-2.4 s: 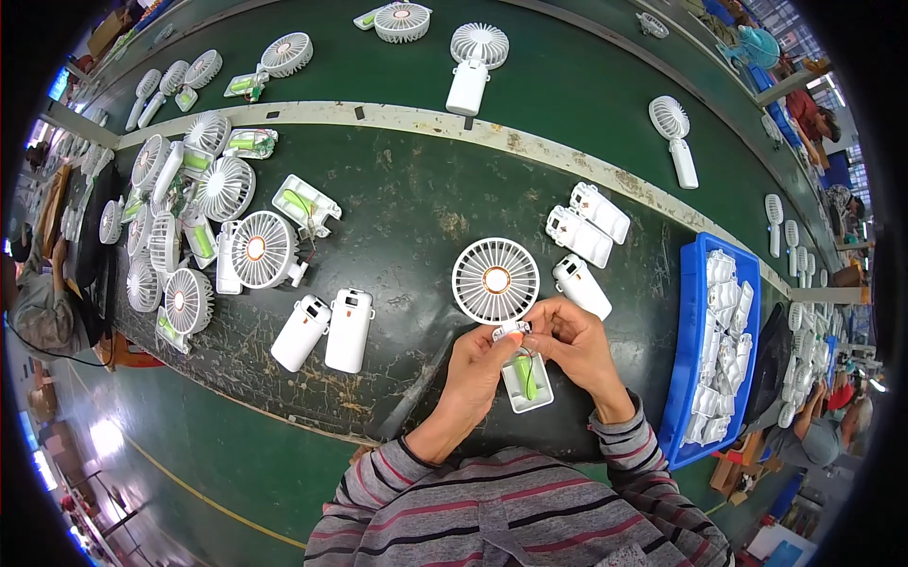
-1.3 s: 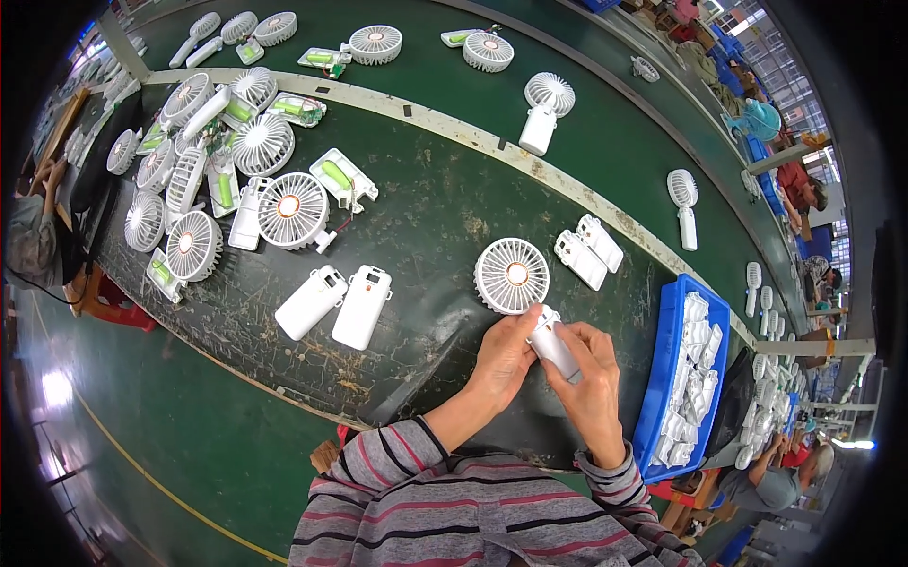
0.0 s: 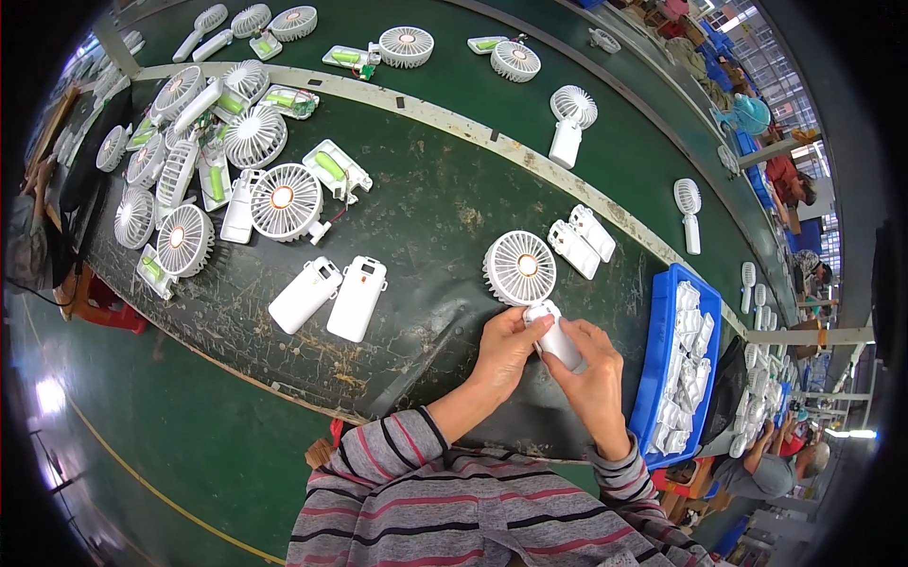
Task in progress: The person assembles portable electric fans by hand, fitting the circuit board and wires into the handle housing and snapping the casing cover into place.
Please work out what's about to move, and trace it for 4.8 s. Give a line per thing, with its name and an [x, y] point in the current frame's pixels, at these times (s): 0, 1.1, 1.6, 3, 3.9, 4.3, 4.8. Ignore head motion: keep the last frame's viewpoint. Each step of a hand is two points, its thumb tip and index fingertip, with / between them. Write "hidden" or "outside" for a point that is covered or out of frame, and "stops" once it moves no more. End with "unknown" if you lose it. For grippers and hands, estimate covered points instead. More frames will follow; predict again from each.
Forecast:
white handheld fan with green battery: [525, 283] [507, 292] [506, 287] [523, 285] [512, 271] [488, 267] [409, 266]
white plastic handle cover: [555, 337] [573, 294] [569, 303] [537, 342] [515, 330] [500, 324] [445, 316]
left hand: [547, 314]/[552, 312] [510, 323]/[517, 319] [514, 313]/[525, 315] [535, 329]/[534, 312] [514, 323]/[520, 296] [502, 323]/[499, 282] [455, 306]/[456, 275]
right hand: [555, 357]/[568, 322] [524, 323]/[527, 321] [568, 326]/[586, 298] [531, 371]/[557, 334] [504, 362]/[499, 364] [493, 352]/[496, 339] [449, 329]/[455, 305]

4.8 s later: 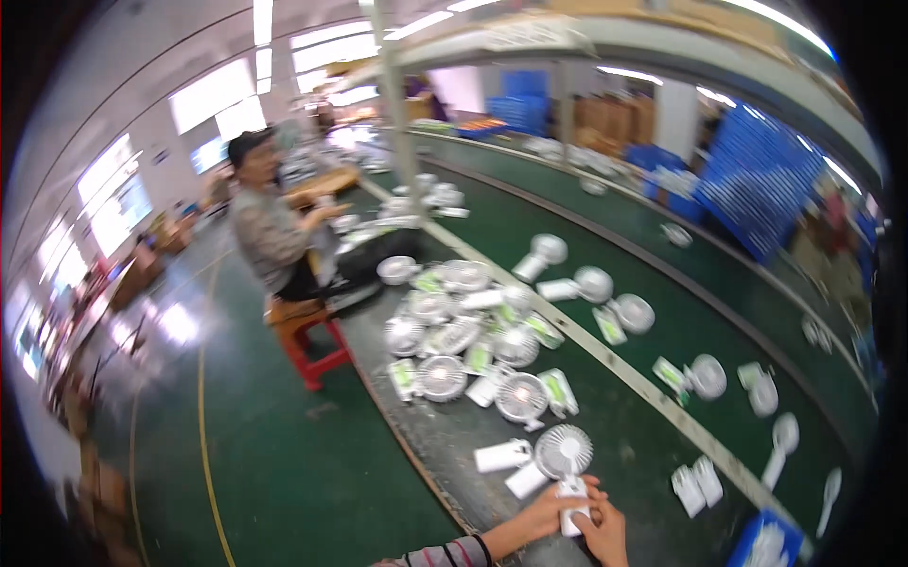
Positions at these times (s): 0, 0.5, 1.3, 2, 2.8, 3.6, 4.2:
white handheld fan with green battery: [566, 465] [566, 456] [563, 454] [562, 455] [695, 390] [735, 378] [735, 378]
white plastic handle cover: [573, 505] [572, 499] [570, 496] [569, 499] [687, 414] [728, 399] [728, 399]
white handheld fan with green battery: [627, 316] [627, 316] [627, 316] [627, 316] [627, 316] [627, 316] [684, 358]
right hand: [572, 512]/[583, 501] [573, 503]/[584, 491] [564, 512]/[581, 499] [562, 514]/[579, 499] [693, 414]/[685, 421] [688, 357]/[702, 351] [688, 368]/[709, 349]

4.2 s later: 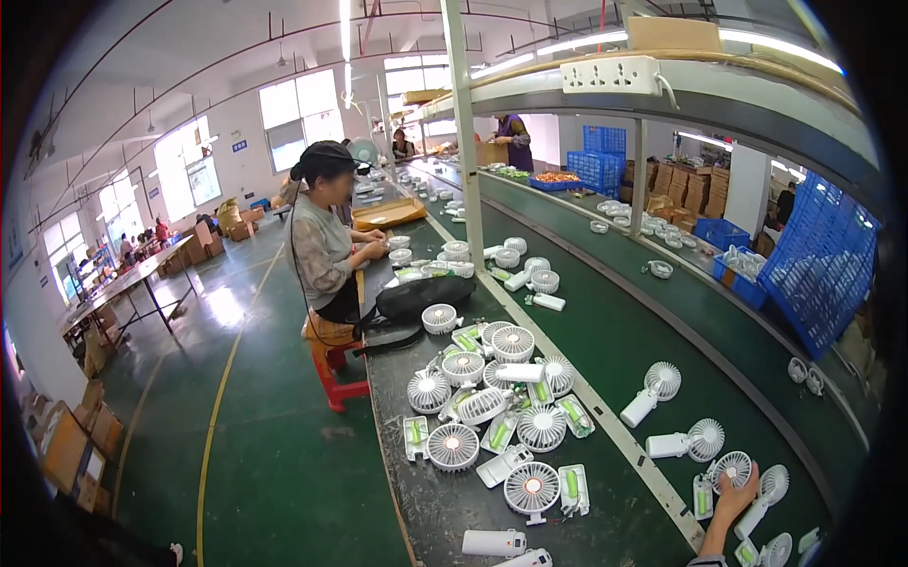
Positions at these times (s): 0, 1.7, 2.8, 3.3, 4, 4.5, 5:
white handheld fan with green battery: [726, 475] outside outside outside outside outside outside
right hand: [727, 481]/[754, 463] [626, 565]/[659, 540] stops

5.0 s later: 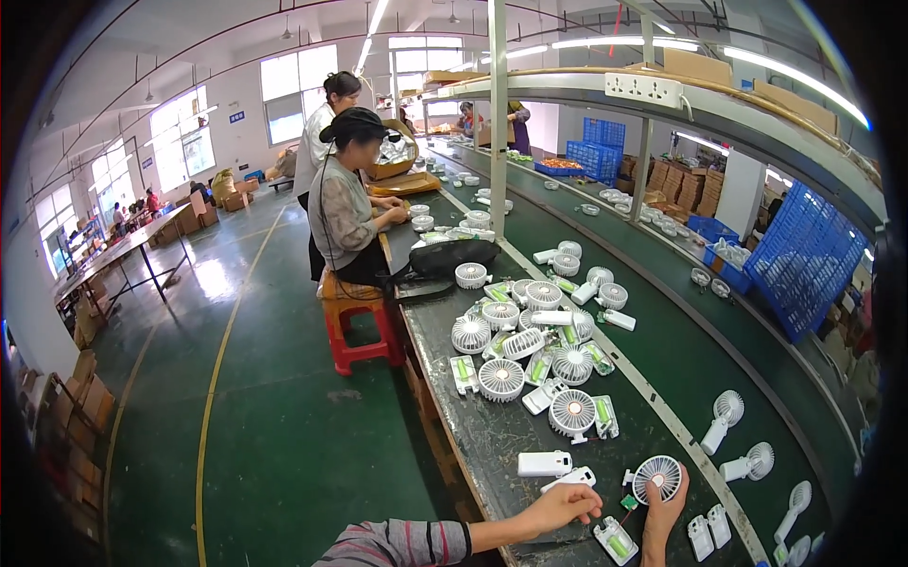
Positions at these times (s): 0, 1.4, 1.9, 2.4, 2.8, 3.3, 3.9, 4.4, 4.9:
white handheld fan with green battery: [651, 485] [649, 480] [647, 479] [648, 481] [645, 479] [651, 481] [680, 509] [700, 540] outside
right hand: [650, 485]/[679, 463] [648, 480]/[675, 462] [647, 477]/[673, 461] [647, 479]/[674, 463] [644, 479]/[670, 462] [651, 481]/[677, 463] [678, 516]/[711, 476] [706, 547]/[722, 529] outside/[719, 566]

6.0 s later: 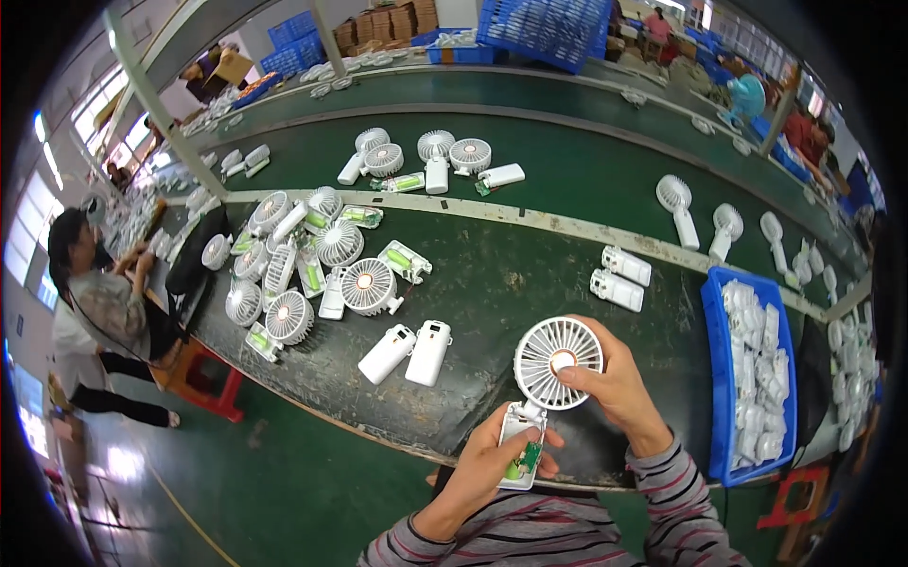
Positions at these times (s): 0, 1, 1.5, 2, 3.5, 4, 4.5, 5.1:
left hand: [537, 430]/[544, 414] [538, 392]/[559, 401] [541, 412]/[559, 409] [537, 403]/[556, 401] [537, 405]/[553, 406] [543, 410]/[557, 406] [556, 428]/[563, 408] [552, 409]/[563, 408]
right hand: [560, 373]/[562, 325] [574, 416]/[566, 389] [561, 409]/[551, 398] [565, 431]/[562, 420] [570, 419]/[565, 412] [576, 428]/[563, 418] [565, 428]/[573, 422] [562, 427]/[574, 421]

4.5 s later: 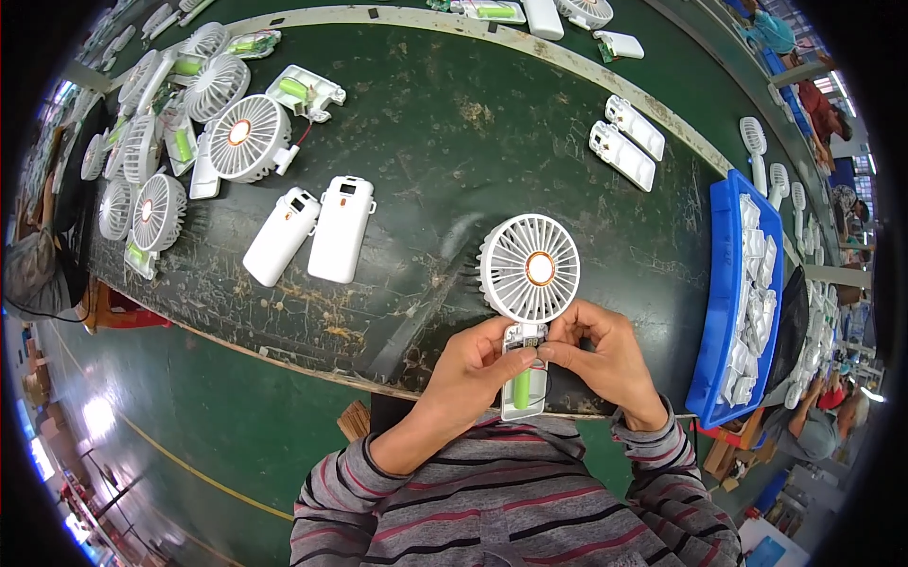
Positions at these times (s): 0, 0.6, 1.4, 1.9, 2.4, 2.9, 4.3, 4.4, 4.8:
white handheld fan with green battery: [529, 288] [525, 282] [492, 277] [493, 275] [495, 274] [493, 258] [496, 240] [503, 242] [508, 245]
white plastic handle cover: [636, 128] [636, 128] [636, 128] [636, 128] [636, 128] [636, 128] [611, 277] [610, 284] [563, 314]
left hand: [534, 354]/[541, 321] [530, 330]/[543, 324] [513, 319]/[527, 305] [511, 317]/[521, 299] [509, 315]/[518, 300] [508, 299]/[522, 287] [529, 273]/[542, 260] [516, 264]/[544, 259] [538, 277]/[556, 264]
right hand: [542, 350]/[554, 342] [541, 352]/[556, 344] [539, 349]/[541, 343] [535, 333]/[549, 327] [524, 333]/[533, 293] [562, 287]/[561, 255] [614, 317]/[634, 268] [613, 325]/[631, 275] [574, 350]/[587, 304]

